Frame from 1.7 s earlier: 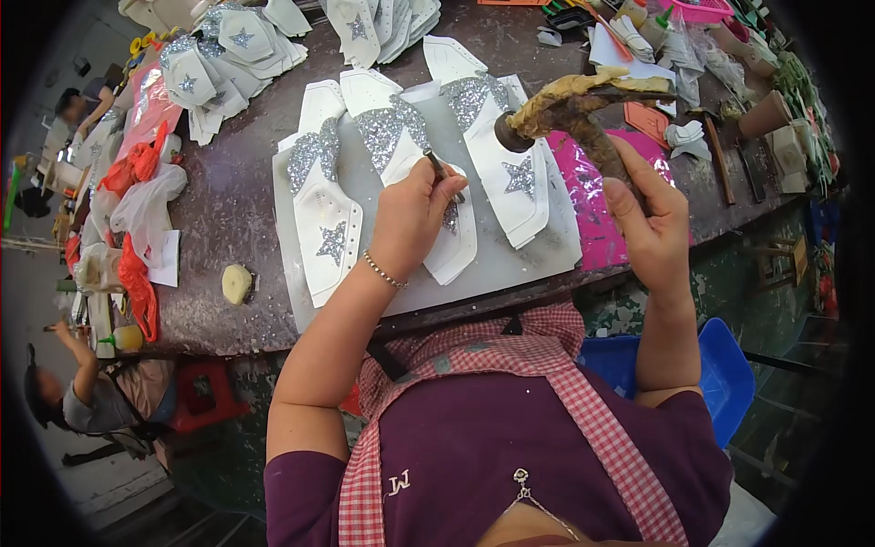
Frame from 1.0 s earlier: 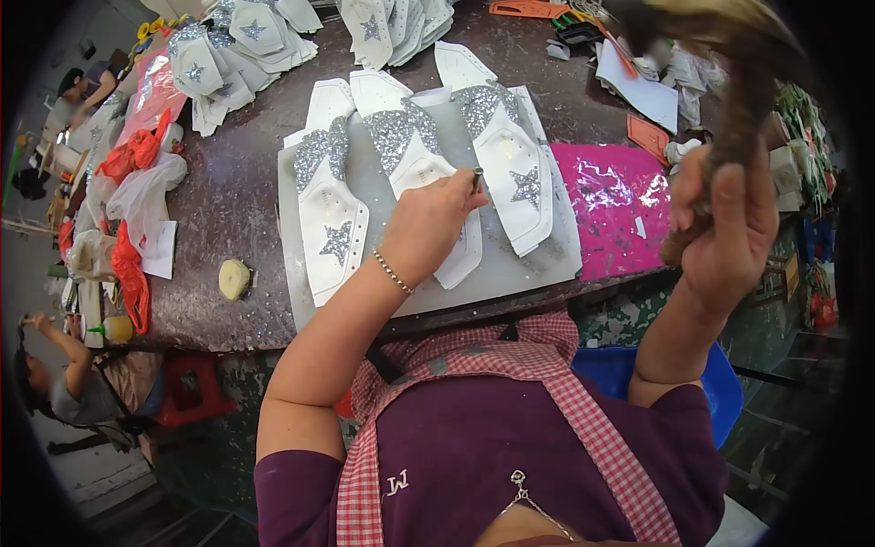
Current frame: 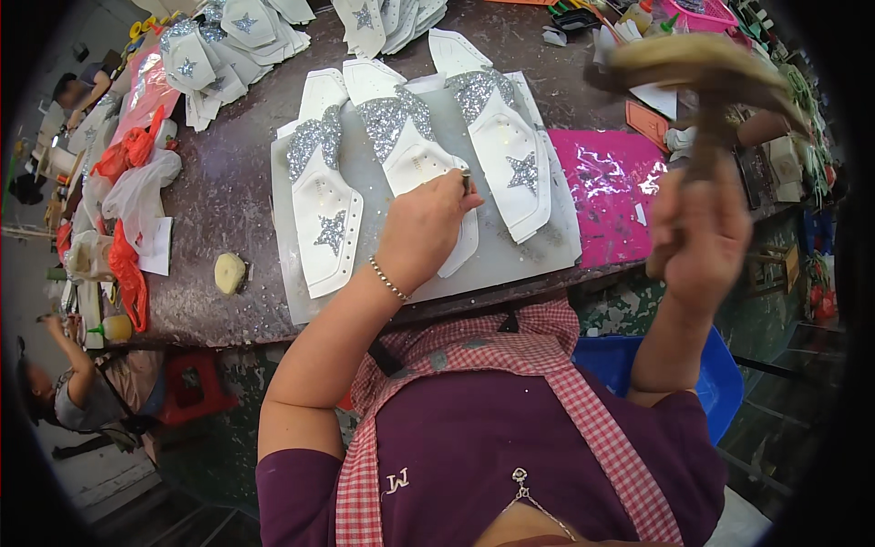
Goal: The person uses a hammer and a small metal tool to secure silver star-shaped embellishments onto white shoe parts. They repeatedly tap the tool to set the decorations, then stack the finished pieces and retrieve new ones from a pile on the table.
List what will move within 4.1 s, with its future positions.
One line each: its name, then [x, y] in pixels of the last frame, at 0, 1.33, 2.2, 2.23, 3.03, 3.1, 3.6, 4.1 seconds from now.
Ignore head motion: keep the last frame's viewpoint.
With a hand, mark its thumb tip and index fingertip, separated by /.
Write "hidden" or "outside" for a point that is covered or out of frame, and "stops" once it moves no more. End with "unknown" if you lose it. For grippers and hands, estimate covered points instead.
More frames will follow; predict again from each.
hammer with worn wooden handle: [706, 137] [784, 213] [799, 235] [801, 239] [642, 200] [643, 204] [631, 199] [638, 170]
small metal punch: [465, 181] [480, 197] [470, 218] [476, 216] [532, 98] [523, 99] [500, 110] [507, 126]
left hand: [474, 198]/[462, 192] [479, 216]/[468, 206] [476, 234]/[468, 225] [479, 234]/[469, 226] [541, 120]/[527, 119] [530, 121]/[516, 119] [512, 122]/[505, 127] [522, 142]/[508, 136]
right hand: [697, 195]/[688, 133] [772, 240]/[761, 145] [774, 245]/[764, 151] [790, 261]/[782, 161] [646, 236]/[647, 207] [646, 236]/[649, 208] [634, 230]/[634, 201] [651, 205]/[650, 170]

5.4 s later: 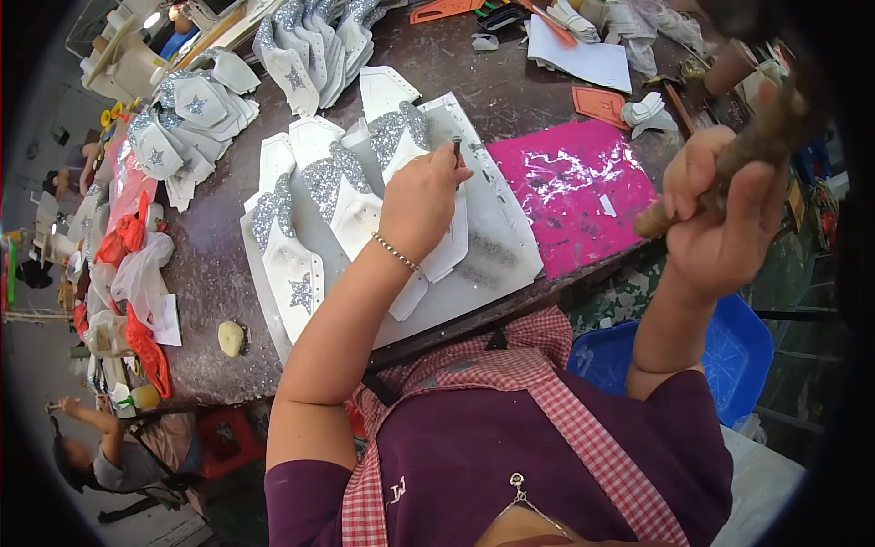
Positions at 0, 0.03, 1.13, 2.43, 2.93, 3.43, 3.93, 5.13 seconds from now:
hammer with worn wooden handle: [763, 137] [761, 131] [641, 140] [578, 158] [766, 171] [574, 180] [755, 187] [605, 182]
small metal punch: [457, 150] [460, 150] [461, 176] [430, 193] [456, 202] [430, 213] [459, 223] [264, 266]
thin stack of white shoe parts with silver star: [283, 246] [283, 246] [283, 246] [283, 246] [283, 246] [283, 246] [283, 246] [302, 243]
thin stack of white shoe parts with silver star: [414, 164] [414, 164] [414, 164] [414, 164] [414, 164] [414, 164] [414, 164] [400, 149]
left hand: [462, 170]/[446, 170] [463, 170]/[447, 171] [464, 193]/[450, 190] [447, 203]/[440, 203] [464, 222]/[455, 218] [444, 221]/[438, 220] [468, 239]/[453, 233] [288, 254]/[289, 257]
right hand: [704, 156]/[695, 77] [674, 160]/[673, 83] [627, 176]/[621, 121] [599, 197]/[596, 149] [690, 202]/[680, 126] [595, 215]/[591, 169] [700, 228]/[695, 128] [389, 129]/[405, 134]

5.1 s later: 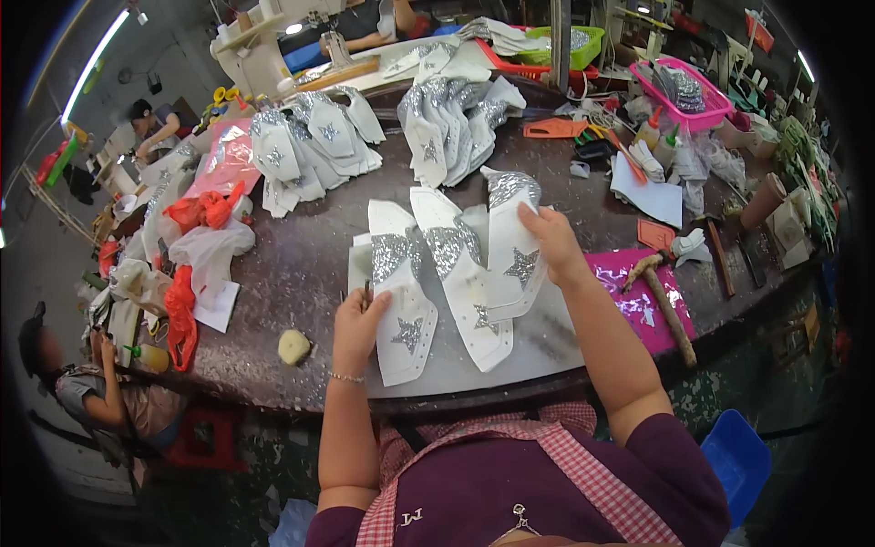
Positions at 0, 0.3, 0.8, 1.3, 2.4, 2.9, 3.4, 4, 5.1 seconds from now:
small metal punch: [366, 294] [380, 296] [429, 306] [439, 295] [441, 320] stops
thin stack of white shoe parts with silver star: [399, 290] [408, 290] [437, 295] [540, 210] [490, 131] hidden hidden hidden hidden
thin stack of white shoe parts with silver star: [461, 278] [455, 268] [459, 303] [551, 209] [495, 108] hidden hidden hidden hidden
thin stack of white shoe parts with silver star: [514, 239] [379, 135] [379, 135] [379, 135] [356, 127] [360, 115] stops
large pile of white glittery shoe parts: [455, 126] [455, 126] [455, 126] [455, 126] [455, 126] [466, 115] [471, 127] [517, 96] [514, 83]
left hand: [387, 293]/[383, 297] [397, 291]/[394, 283] [442, 311]/[444, 289] [443, 307]/[438, 285] [356, 123]/[347, 112] [457, 122]/[453, 119] [416, 120]/[431, 132] [490, 70]/[470, 92] [479, 82]/[453, 97]
right hand: [505, 221]/[513, 229] [461, 262]/[480, 234] [468, 295]/[473, 270] [545, 204]/[553, 156] [498, 126]/[501, 128] [498, 114]/[498, 127] [493, 112]/[495, 119] [545, 73]/[542, 84] [513, 98]/[501, 73]

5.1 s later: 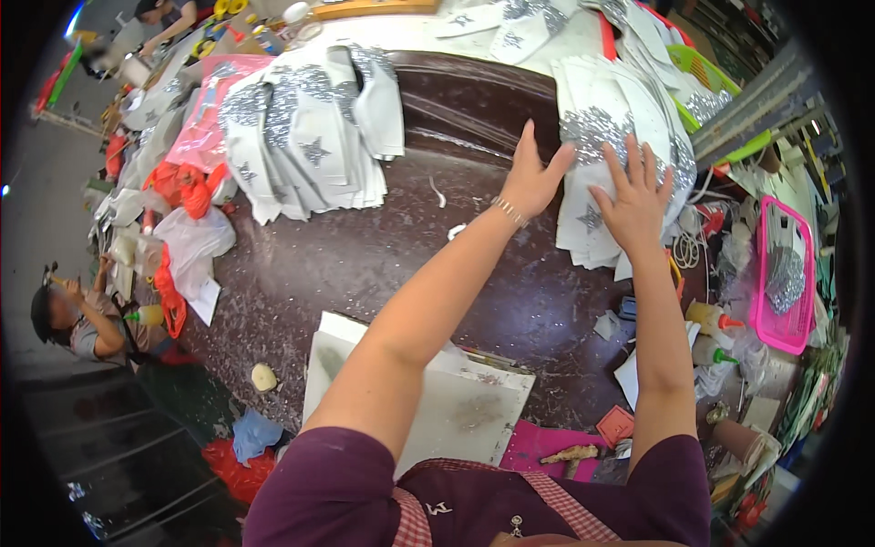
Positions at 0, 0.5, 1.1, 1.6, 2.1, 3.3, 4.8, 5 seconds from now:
thin stack of white shoe parts with silver star: [380, 100] [380, 100] [389, 88] [367, 108] [378, 86] [407, 104] [528, 193] [521, 192]
large pile of white glittery shoe parts: [298, 134] [302, 137] [319, 142] [321, 140] [326, 142] [321, 137] [434, 220] [414, 220]
left hand: [565, 152]/[523, 129] [218, 152]/[237, 154] [236, 138]/[261, 138] [235, 138]/[264, 139] [242, 141]/[266, 147] [239, 141]/[268, 145] [376, 213]/[387, 207] [323, 167]/[325, 178]
right hand: [600, 188]/[608, 146] [437, 115]/[462, 101] [368, 75]/[381, 83] [343, 94]/[366, 96] [371, 64]/[392, 52] [399, 93]/[423, 97] [520, 217]/[536, 206] [515, 220]/[531, 209]

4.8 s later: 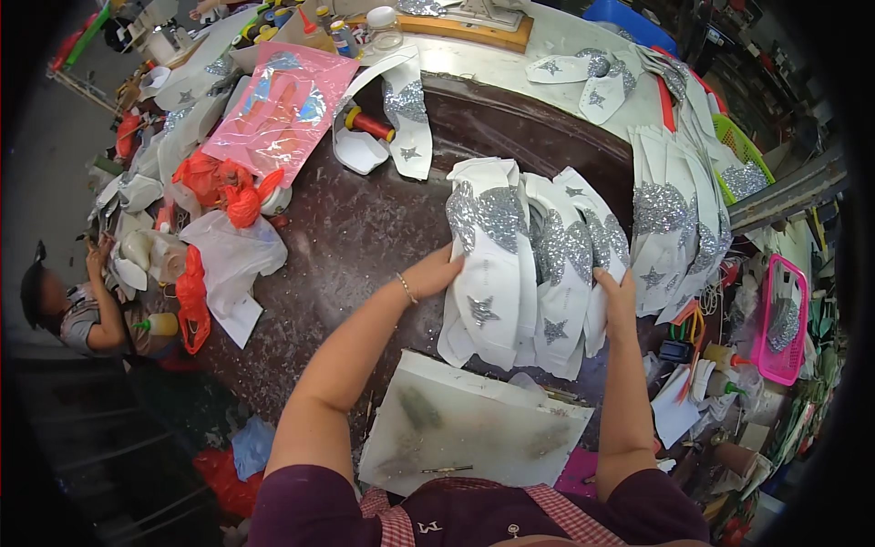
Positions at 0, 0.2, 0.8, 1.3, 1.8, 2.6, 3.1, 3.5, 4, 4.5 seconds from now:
thin stack of white shoe parts with silver star: [604, 249] [599, 247] [599, 245] [669, 255] [670, 268] [565, 101] [478, 91] stops
white shoe part with silver star: [406, 112] [406, 112] [406, 112] [406, 112] [406, 112] [406, 112] [402, 112] [407, 111] [397, 107] [444, 112]
white shoe part with silver star: [353, 116] [353, 116] [352, 122] [487, 194] [484, 238] hidden hidden hidden hidden hidden
white shoe part with grey backing: hidden hidden hidden hidden [614, 300] [614, 300] [614, 300] [614, 300] [620, 321] [657, 340]
left hand: [463, 252]/[463, 245] [405, 195]/[400, 206] [353, 158]/[356, 155] [477, 305]/[492, 272] [402, 232]/[374, 203] [567, 328]/[559, 278] [407, 150]/[374, 141] [418, 162]/[386, 137] [404, 163]/[388, 154] [452, 282]/[490, 237]
right hand: [598, 270]/[605, 260] [593, 273]/[600, 262] [597, 279]/[601, 263] [668, 283]/[666, 264] [677, 314]/[676, 282] [593, 85]/[581, 77] [487, 126]/[502, 125] [637, 263]/[642, 247] [602, 343]/[634, 327] [641, 349]/[636, 331]

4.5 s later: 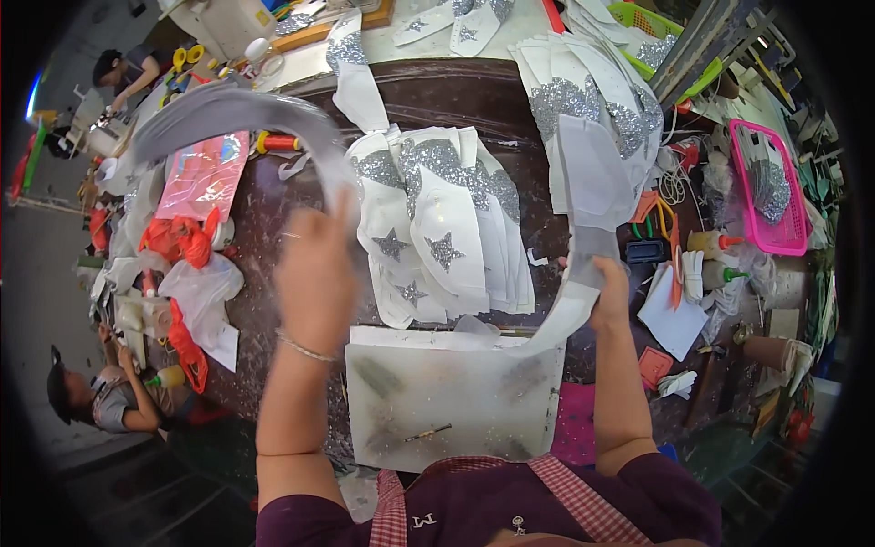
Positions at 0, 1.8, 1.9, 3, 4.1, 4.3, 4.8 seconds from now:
small metal punch: [428, 432] [428, 432] [428, 432] [436, 486] hidden hidden [386, 297]
large pile of white glittery shoe parts: [435, 222] [435, 222] [435, 222] [435, 222] [475, 203] [512, 203] [504, 229]
white shoe part with silver star: [260, 116] [429, 383] [428, 392] [428, 416] stops
thin stack of white shoe parts with silver star: hidden [479, 276] [479, 276] [504, 178] [463, 398] stops
left hand: [333, 247]/[348, 196] [416, 379]/[384, 355] [411, 385]/[380, 368] [426, 490]/[448, 472] [439, 183]/[445, 186] [484, 187]/[474, 187] [408, 310]/[384, 297]
right hand: [594, 259]/[584, 242] [488, 281]/[537, 223] [489, 281]/[538, 224] [500, 174]/[563, 127] [498, 236]/[533, 174] [540, 240]/[561, 185] [519, 370]/[545, 320]

